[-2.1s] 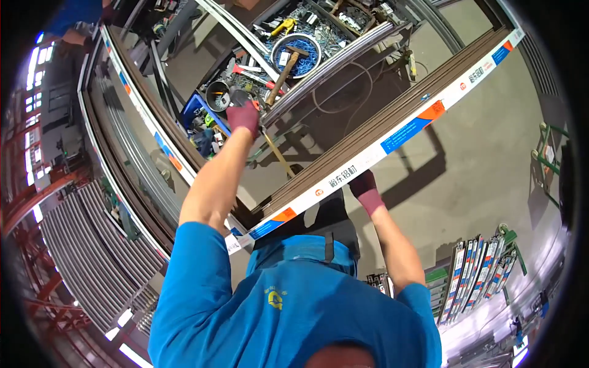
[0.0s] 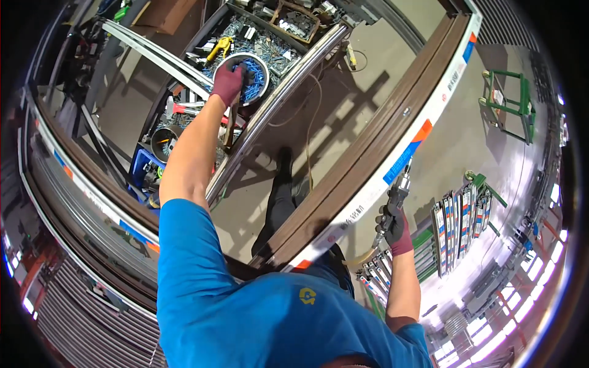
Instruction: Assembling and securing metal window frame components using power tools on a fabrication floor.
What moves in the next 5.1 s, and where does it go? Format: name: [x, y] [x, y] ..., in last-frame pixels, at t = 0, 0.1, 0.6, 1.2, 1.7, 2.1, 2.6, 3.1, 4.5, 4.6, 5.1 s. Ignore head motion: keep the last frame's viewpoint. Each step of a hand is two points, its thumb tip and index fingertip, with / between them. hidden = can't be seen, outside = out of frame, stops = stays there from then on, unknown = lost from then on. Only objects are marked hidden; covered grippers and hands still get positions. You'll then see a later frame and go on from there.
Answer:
pneumatic screwdriver with air hose: [398, 195] [405, 202] [357, 305] [311, 328] [301, 327] [315, 309] [302, 302] [300, 304] [295, 300] stops
blue screw: hidden hidden hidden [283, 333] [276, 312] [289, 289] [269, 295] [272, 302] [267, 298] stops
left hand: [245, 65]/[246, 61] [244, 68]/[245, 63] [293, 287]/[294, 270] [274, 336]/[275, 329] [267, 327]/[275, 324] [276, 274]/[257, 243] [261, 256]/[237, 241] [265, 261]/[239, 245] [263, 258]/[238, 247] stops
right hand: [392, 205]/[389, 201] [399, 213]/[396, 209] [360, 327]/[359, 295] [319, 340]/[317, 321] [301, 342]/[309, 321] [318, 324]/[324, 306] [311, 312]/[314, 296] [304, 317]/[308, 295] [299, 313]/[305, 290] stops

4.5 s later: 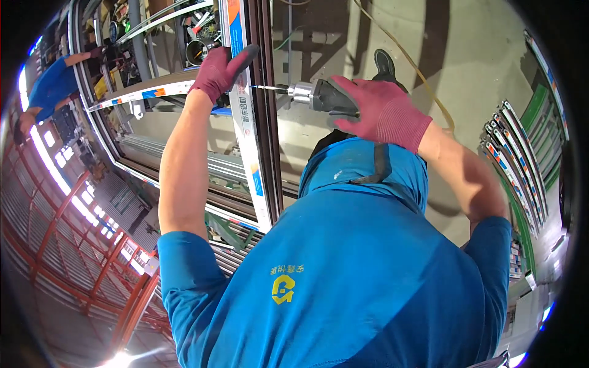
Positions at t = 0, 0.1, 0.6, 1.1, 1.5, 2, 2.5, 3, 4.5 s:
pneumatic screwdriver with air hose: [321, 96] [321, 95] [323, 97] [322, 97] [314, 94] [310, 92] [335, 116] [333, 123] [344, 108]
blue screw: hidden hidden hidden hidden hidden hidden hidden [287, 106] [272, 83]
left hand: [252, 53]/[235, 62] [252, 53]/[236, 63] [252, 53]/[235, 62] [254, 50]/[234, 63] [252, 51]/[236, 60] [251, 54]/[237, 57] [213, 103]/[211, 88] [269, 105]/[270, 88] [286, 81]/[288, 71]
right hand: [342, 123]/[335, 80] [342, 121]/[335, 77] [342, 127]/[335, 78] [343, 129]/[336, 80] [338, 121]/[326, 77] [338, 121]/[325, 76] [373, 146]/[361, 104] [357, 152]/[349, 117] [365, 137]/[368, 98]

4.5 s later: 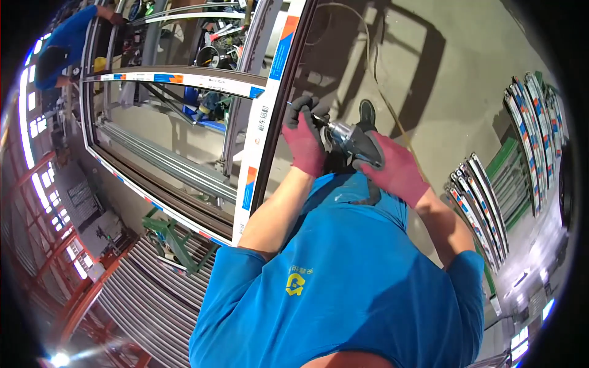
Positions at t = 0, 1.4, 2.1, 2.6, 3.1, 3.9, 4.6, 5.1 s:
pneumatic screwdriver with air hose: [350, 139] [339, 113] [334, 113] [347, 110] [337, 62] [232, 48] hidden hidden
white trim strip: [172, 22] [172, 22] [172, 22] [172, 22] [172, 22] [172, 22] outside outside
left hand: [305, 106]/[306, 98] [287, 68]/[268, 71] [289, 67]/[268, 66] [273, 73]/[259, 54] [252, 168]/[257, 166] [264, 185]/[259, 173] [235, 160]/[227, 154] [223, 170]/[204, 161]
right hand: [363, 166]/[370, 135] [353, 138]/[354, 103] [344, 141]/[348, 104] [358, 139]/[362, 107] [329, 46]/[326, 55] [259, 55]/[247, 49] [249, 137]/[216, 133] outside

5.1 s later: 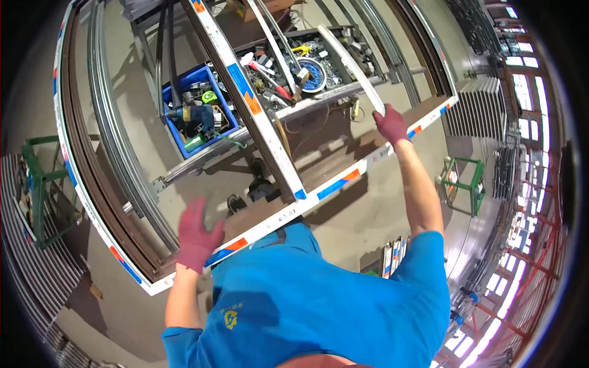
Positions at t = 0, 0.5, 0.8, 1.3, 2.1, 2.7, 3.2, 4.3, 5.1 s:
white trim strip: [354, 68] [331, 63] [325, 65] stops
long grey cover strip: [171, 51] [171, 51] [173, 54] [174, 60] [251, 116] [262, 134] [245, 88] [248, 95] [248, 95]
long grey cover strip: [159, 55] [159, 55] [159, 55] [159, 55] [159, 55] [159, 55] [159, 55] [166, 47] [124, 192]
left hand: [214, 216]/[203, 193] [190, 131]/[175, 123] [190, 96]/[179, 90] [219, 128]/[202, 125] [288, 179]/[270, 168] [286, 185]/[267, 172] [236, 215]/[212, 201] [231, 245]/[215, 235] [143, 252]/[121, 243]
right hand: [375, 115]/[384, 110] [351, 91]/[360, 89] [336, 109]/[336, 97] [277, 102]/[272, 84] [244, 133]/[248, 115] [257, 131]/[252, 121] [257, 135]/[255, 122] [178, 83]/[181, 83] [123, 205]/[129, 194]

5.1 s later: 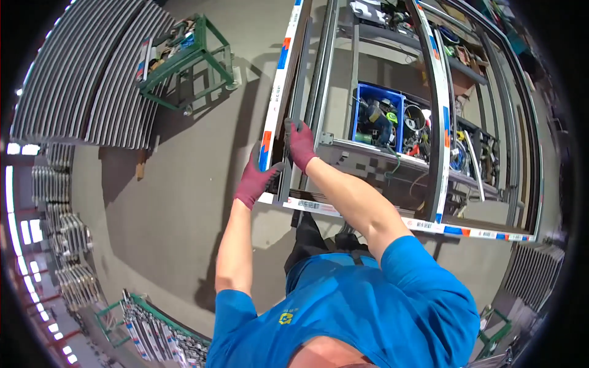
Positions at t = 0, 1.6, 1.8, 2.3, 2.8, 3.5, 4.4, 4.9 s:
wooden-handled hammer: [451, 154] [451, 154] [451, 154] [443, 177] [478, 169] [249, 142] [218, 60] [267, 8]
long grey cover strip: [295, 115] [269, 113] [276, 93] [287, 61] [297, 34] stops
small aluminium profile block: hidden hidden hidden hidden hidden [233, 155] [175, 119] [190, 57]
left hand: [281, 165]/[260, 144] [261, 192]/[246, 168] [249, 196]/[235, 177] [239, 200]/[231, 192] [261, 193]/[244, 172] [235, 178]/[215, 154] [174, 118]/[175, 113] [186, 57]/[193, 54]
right hand: [289, 121]/[296, 121] [274, 93]/[270, 69] [464, 108]/[470, 108] [449, 154]/[450, 164] [479, 160]/[474, 161] [248, 160]/[254, 138] [213, 66]/[218, 60] [257, 13]/[264, 1]

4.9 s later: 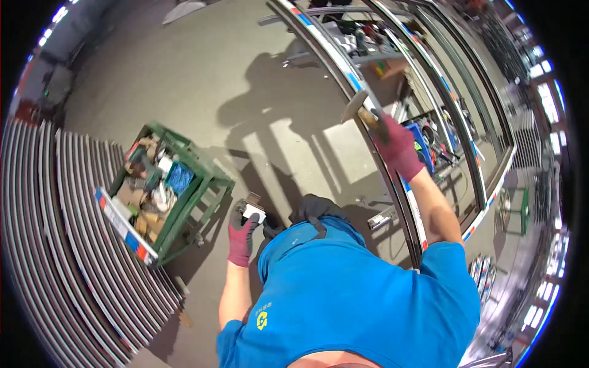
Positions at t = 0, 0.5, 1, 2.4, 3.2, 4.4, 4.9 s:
wooden-handled hammer: [366, 118] [367, 69] [360, 86] [374, 109] [364, 110] [363, 97] [407, 162]
small aluminium profile block: [254, 211] [280, 105] [328, 37] [352, 92] [349, 94] [368, 85] [418, 143]
left hand: [256, 216]/[246, 202] [285, 108]/[275, 97] [328, 42]/[323, 30] [347, 90]/[350, 90] [342, 91]/[349, 92] [371, 92]/[370, 80] [358, 78]/[362, 74]
right hand: [373, 135]/[375, 114] [377, 69]/[376, 65] [374, 73]/[373, 75] [391, 97]/[388, 100] [387, 97]/[384, 97] [370, 86]/[375, 99] [417, 146]/[417, 150]

